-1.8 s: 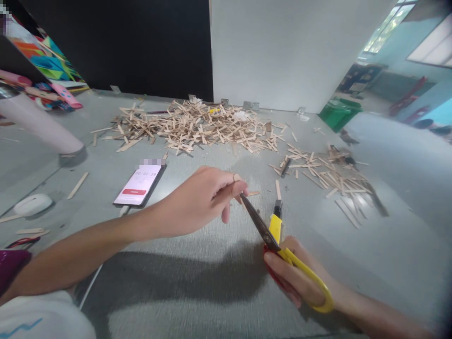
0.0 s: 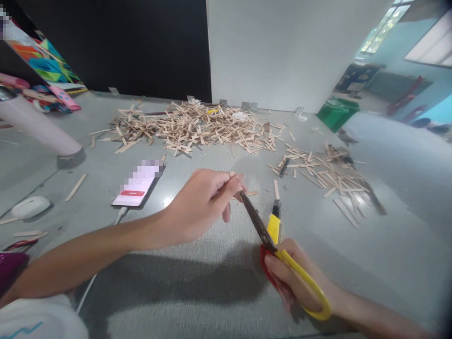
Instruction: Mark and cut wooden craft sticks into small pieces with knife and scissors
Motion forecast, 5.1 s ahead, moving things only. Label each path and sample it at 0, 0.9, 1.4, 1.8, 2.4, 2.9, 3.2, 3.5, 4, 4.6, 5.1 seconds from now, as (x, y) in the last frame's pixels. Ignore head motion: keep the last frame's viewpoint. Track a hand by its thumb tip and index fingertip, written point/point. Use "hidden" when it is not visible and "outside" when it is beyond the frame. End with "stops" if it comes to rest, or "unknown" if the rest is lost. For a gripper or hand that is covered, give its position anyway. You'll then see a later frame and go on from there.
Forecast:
short wooden craft stick: (232, 182) (232, 181) (233, 181) (233, 183) (233, 184) (228, 188) (230, 190) (233, 192) stops
left hand: (244, 178)/(239, 206) (245, 177)/(244, 201) (246, 180)/(240, 206) (246, 181)/(240, 205) (243, 181)/(234, 205) (236, 179)/(232, 205) (236, 181)/(236, 205) (241, 186)/(238, 208) (245, 184)/(239, 209) (243, 188)/(230, 212) (244, 185)/(238, 206)
right hand: (260, 256)/(283, 290) (253, 254)/(273, 276) (252, 252)/(276, 276) (257, 257)/(276, 276) (269, 255)/(277, 278) (267, 254)/(275, 274) (268, 262)/(274, 277) (262, 265)/(278, 281) (259, 262)/(279, 280) (264, 255)/(286, 296) (266, 257)/(284, 292)

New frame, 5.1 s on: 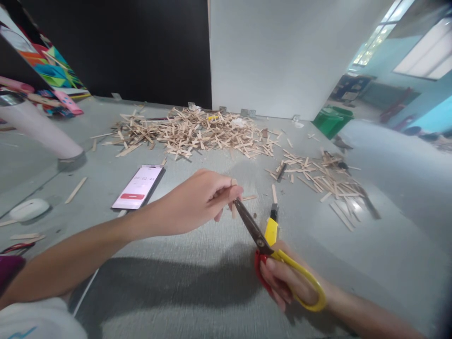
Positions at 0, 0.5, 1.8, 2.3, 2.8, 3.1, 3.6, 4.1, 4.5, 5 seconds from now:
left hand: (243, 188)/(237, 209) (242, 188)/(239, 207) (241, 194)/(232, 216) (238, 191)/(232, 210) (239, 192)/(232, 212) (240, 191)/(233, 211) (245, 194)/(232, 217) (241, 195)/(229, 213) (241, 180)/(239, 202) (244, 182)/(243, 203)
right hand: (264, 259)/(282, 294) (262, 255)/(284, 294) (251, 271)/(276, 278) (251, 266)/(276, 277) (254, 261)/(277, 277) (256, 260)/(282, 290) (252, 266)/(277, 278) (255, 262)/(280, 288) (268, 260)/(279, 287) (267, 257)/(281, 290)

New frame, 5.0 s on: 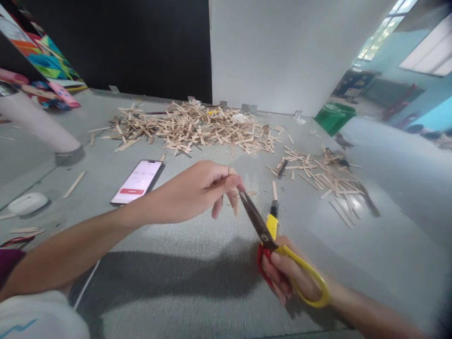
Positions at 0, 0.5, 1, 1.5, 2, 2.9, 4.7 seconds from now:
scissors with yellow and red handles: (277, 250) (285, 224) (297, 200) (297, 200) (291, 191) (297, 192) (295, 195)
short wooden craft stick: (233, 192) (226, 176) (225, 145) (233, 158) (241, 169) (214, 131) (218, 156)
thin wooden craft stick: (248, 194) (248, 194) (248, 194) (252, 195) (250, 182) (216, 135) (224, 145)
left hand: (245, 178)/(244, 199) (238, 165)/(231, 187) (227, 146)/(216, 152) (239, 197)/(237, 197) (244, 184)/(244, 181) (216, 136)/(219, 137) (230, 143)/(227, 137)
right hand: (267, 253)/(280, 285) (269, 225)/(284, 250) (292, 204)/(304, 208) (294, 206)/(305, 205) (287, 197)/(296, 198) (296, 197)/(303, 201) (293, 202)/(301, 202)

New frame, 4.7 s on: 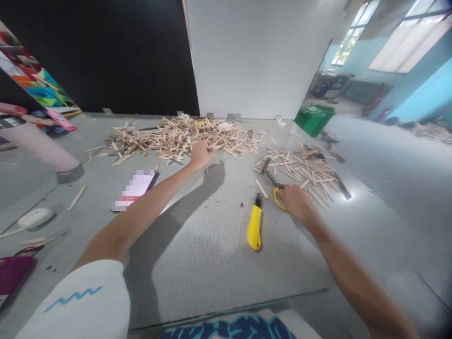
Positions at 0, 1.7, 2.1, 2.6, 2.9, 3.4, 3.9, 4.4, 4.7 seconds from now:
scissors with yellow and red handles: (278, 188) (288, 186) stops
yellow utility knife: (255, 224) (255, 224) (264, 219) (284, 205) (278, 203) (258, 199) stops
thin wooden craft stick: (210, 151) (218, 162) (223, 208) (229, 239) (229, 240) (232, 258) stops
pale wooden craft stick: (261, 188) (261, 188) (261, 188) (261, 188) (259, 187) (228, 225) (233, 173) (199, 221) (201, 202)
left hand: (217, 149)/(214, 144) (211, 170)/(214, 167) (204, 218)/(213, 220) (204, 248)/(216, 244) (199, 253)/(217, 249) (211, 264)/(222, 257) (214, 265)/(222, 259) stops
right hand: (278, 195)/(285, 195) (285, 188)/(289, 187) (258, 209)/(263, 209) (279, 191)/(279, 192) (267, 191)/(269, 195) (244, 233)/(244, 241) (243, 174)/(243, 180) (214, 230)/(214, 234) (217, 203)/(217, 210)

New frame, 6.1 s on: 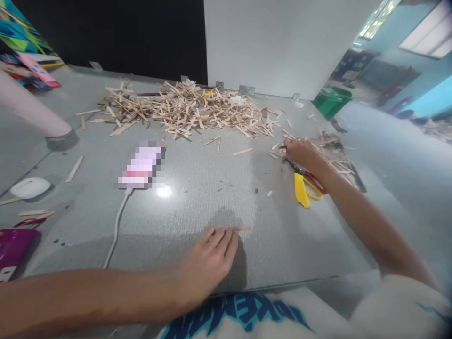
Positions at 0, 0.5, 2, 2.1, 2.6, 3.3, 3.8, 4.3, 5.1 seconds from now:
black pencil: (284, 147) (290, 172) (266, 217) (266, 217) (265, 191) (263, 192) (272, 174) (281, 169) (281, 179)
thin wooden craft stick: (239, 228) (240, 207) (234, 200) (234, 201) (236, 203) (236, 207) (239, 206) (264, 211) (243, 202)
left hand: (225, 247)/(236, 237) (227, 228)/(238, 217) (235, 226)/(239, 216) (236, 227)/(239, 215) (240, 227)/(239, 213) (234, 230)/(238, 215) (236, 228)/(239, 214) (278, 211)/(266, 218) (221, 179)/(230, 171)
right hand: (288, 149)/(286, 149) (268, 169)/(268, 171) (244, 201)/(247, 206) (244, 200)/(248, 206) (238, 197)/(247, 200) (236, 197)/(251, 205) (256, 165)/(255, 182) (294, 145)/(269, 166) (250, 181)/(256, 188)

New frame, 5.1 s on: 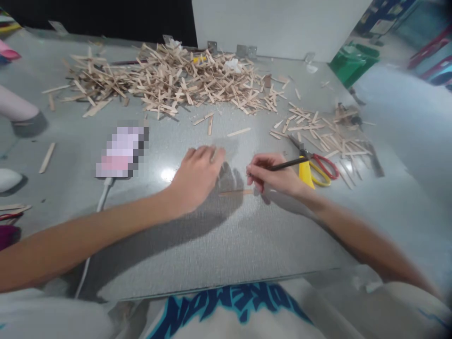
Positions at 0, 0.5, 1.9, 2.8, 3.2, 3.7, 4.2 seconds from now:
black pencil: (281, 167) (265, 180) (266, 183) (267, 183) (267, 183) (267, 183) (270, 180)
left hand: (212, 165)/(223, 155) (231, 216)/(237, 206) stops
right hand: (244, 168)/(252, 175) (230, 189)/(248, 194) (233, 186)/(251, 195) (233, 185)/(252, 194) (233, 186)/(252, 195) (235, 185)/(253, 195) (237, 180)/(253, 191)

